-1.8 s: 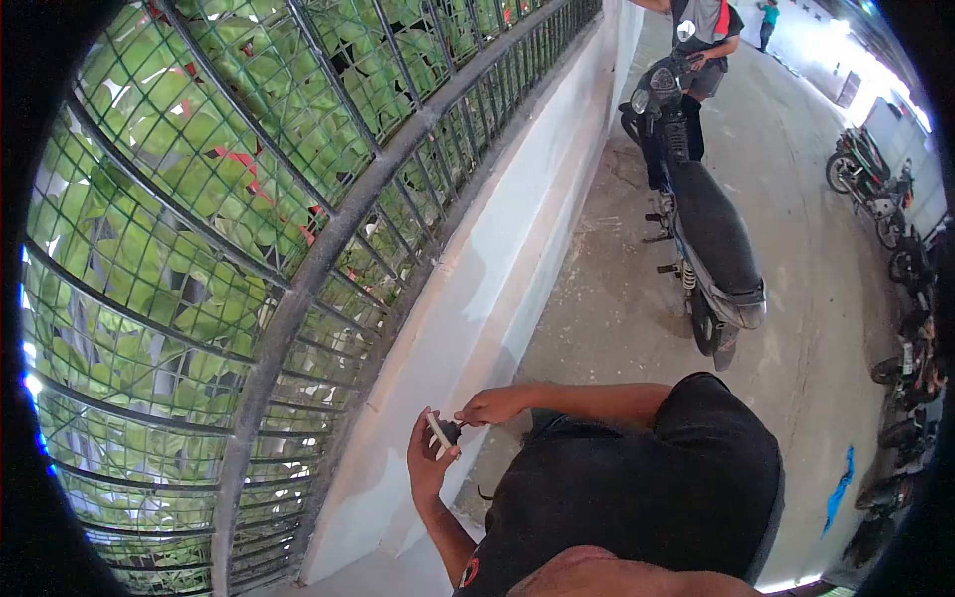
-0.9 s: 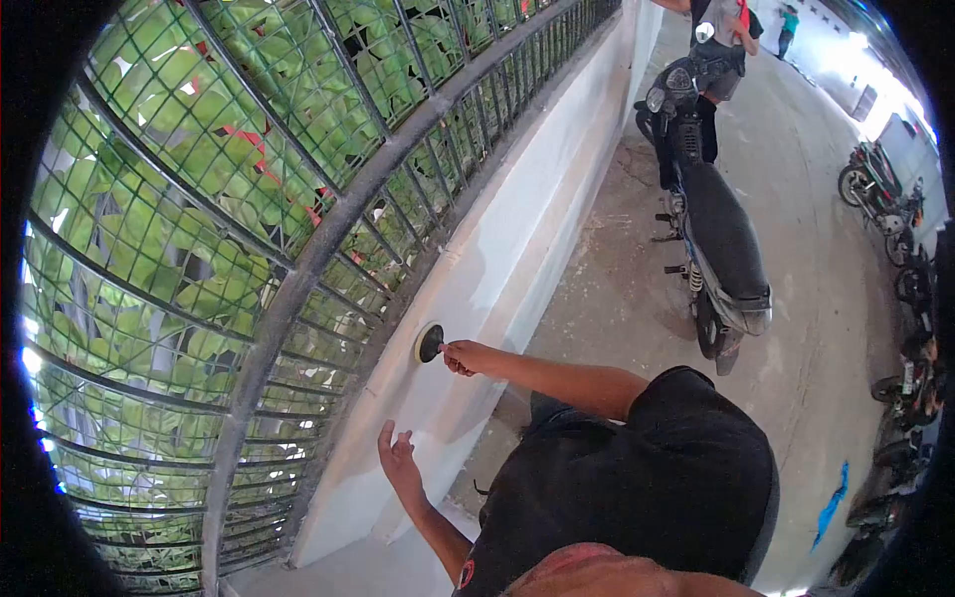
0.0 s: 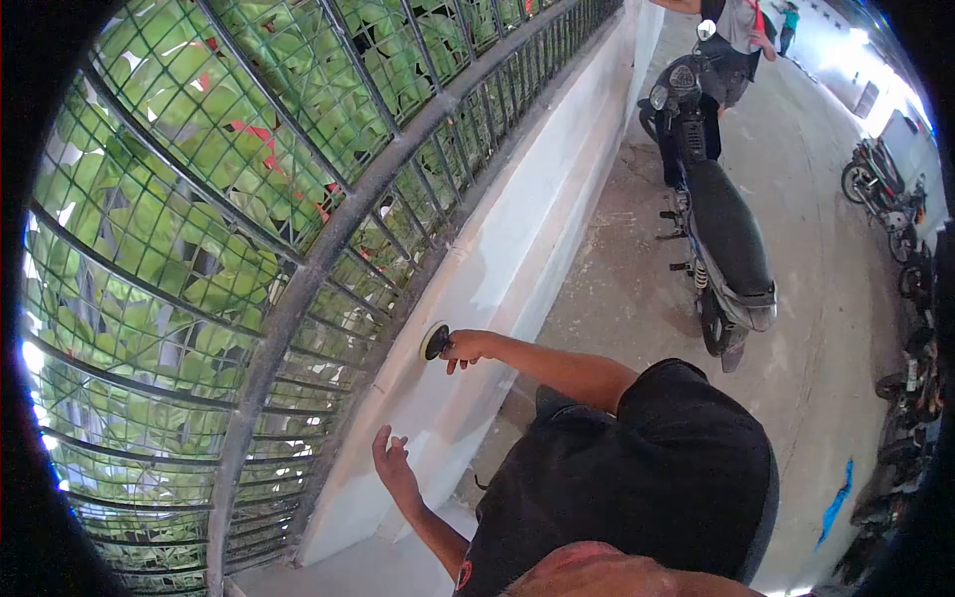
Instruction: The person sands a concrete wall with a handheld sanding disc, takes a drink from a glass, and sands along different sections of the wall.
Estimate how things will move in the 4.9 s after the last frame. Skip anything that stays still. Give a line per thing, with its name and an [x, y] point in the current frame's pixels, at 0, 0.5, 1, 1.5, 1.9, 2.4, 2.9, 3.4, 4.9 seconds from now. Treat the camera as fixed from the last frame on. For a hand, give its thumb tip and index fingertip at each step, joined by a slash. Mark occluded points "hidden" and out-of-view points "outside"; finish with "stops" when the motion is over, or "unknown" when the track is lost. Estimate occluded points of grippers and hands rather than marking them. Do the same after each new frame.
round sanding disc with black backing: [436, 342] [440, 332] [441, 329] [442, 325] [440, 336] [428, 350] [654, 212] [538, 289] [445, 331]
left hand: [395, 440]/[386, 430] [383, 442]/[375, 432] [374, 447]/[366, 438] [371, 452]/[362, 443] [370, 452]/[361, 443] [371, 458]/[361, 447] [379, 439]/[371, 428] [403, 406]/[398, 396] [414, 428]/[407, 419]
right hand: [441, 356]/[445, 362] [442, 348]/[447, 349] [440, 344]/[447, 346] [443, 342]/[448, 343] [442, 349]/[447, 351] [432, 362]/[436, 366] [653, 219]/[653, 219] [536, 306]/[532, 304] [443, 345]/[446, 346]

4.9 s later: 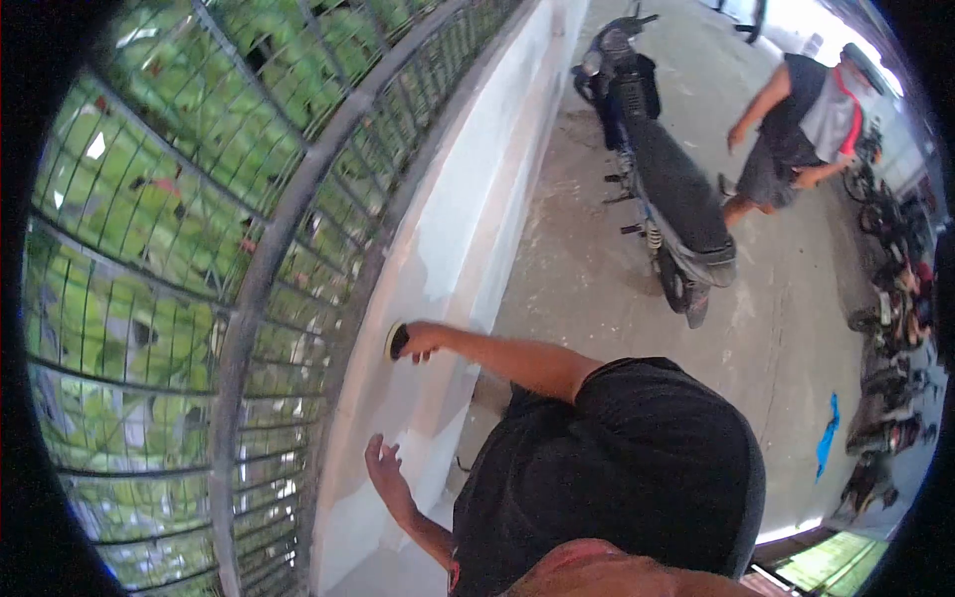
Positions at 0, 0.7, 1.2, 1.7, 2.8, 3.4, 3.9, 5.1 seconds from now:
round sanding disc with black backing: [397, 340] [421, 331] [518, 315] [530, 321] [516, 333] [522, 327] [529, 319] [697, 288]
left hand: [384, 449]/[376, 439] [387, 491]/[376, 474] outside [340, 586]/outside outside outside outside/[374, 584] [771, 56]/[777, 78]
right hand: [398, 355]/[402, 355] [423, 346]/[427, 345] [516, 328]/[517, 327] [521, 333]/[525, 334] [511, 348]/[517, 346] [517, 336]/[524, 336] [522, 329]/[527, 328] [690, 290]/[690, 295]

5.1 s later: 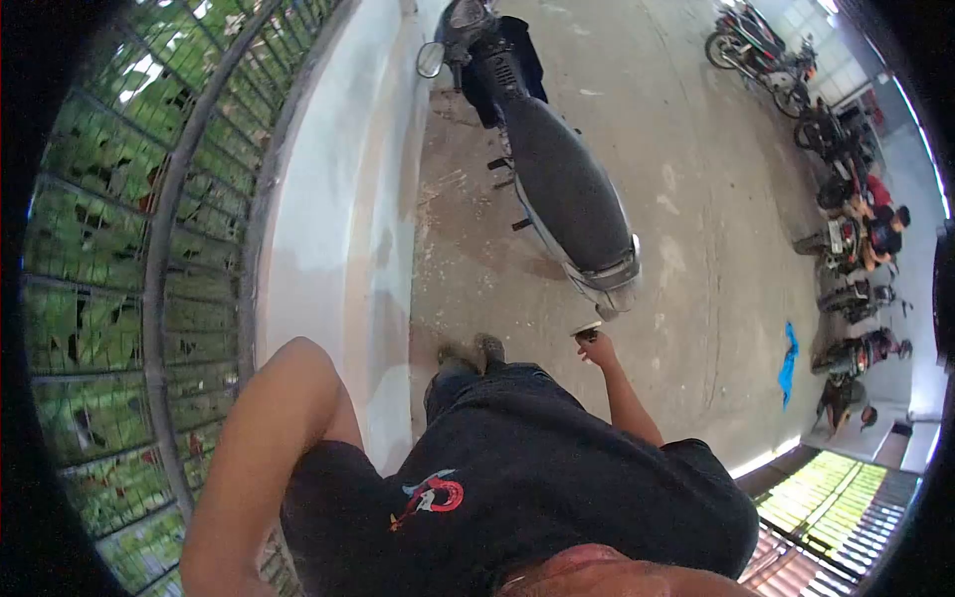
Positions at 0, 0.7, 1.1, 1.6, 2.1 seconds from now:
round sanding disc with black backing: [586, 331] [527, 255] [438, 177] [354, 122] [355, 144]
left hand: outside [123, 444]/[133, 433] [164, 231]/[207, 194] [285, 112]/[298, 112] [297, 73]/[297, 86]
right hand: [577, 338]/[580, 339] [518, 265]/[522, 264] [437, 187]/[439, 180] [357, 126]/[362, 124] [366, 146]/[368, 148]

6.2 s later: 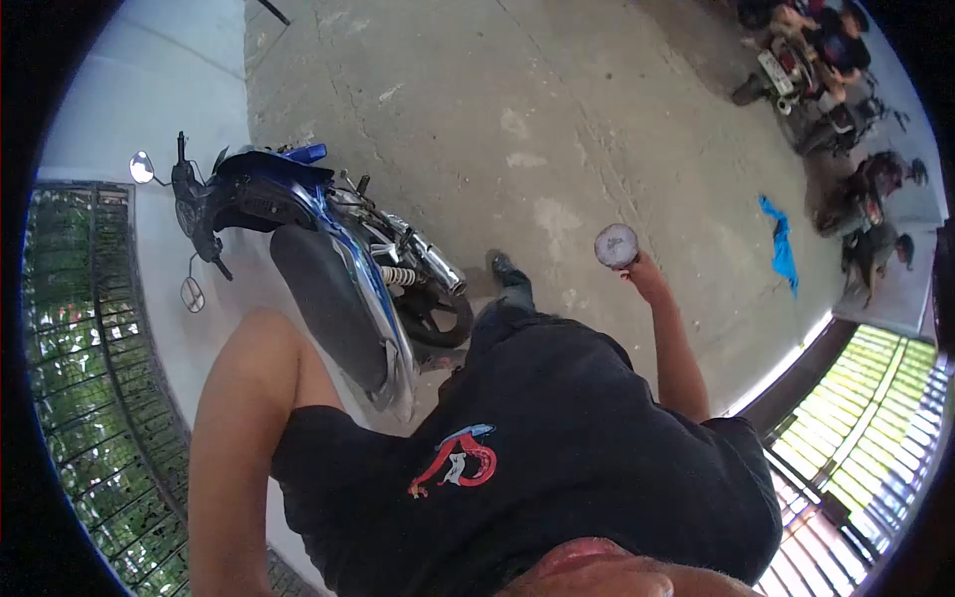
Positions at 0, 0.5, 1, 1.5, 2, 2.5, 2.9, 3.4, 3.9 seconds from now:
round sanding disc with black backing: hidden hidden [512, 51] [508, 5] outside outside outside outside [232, 12]

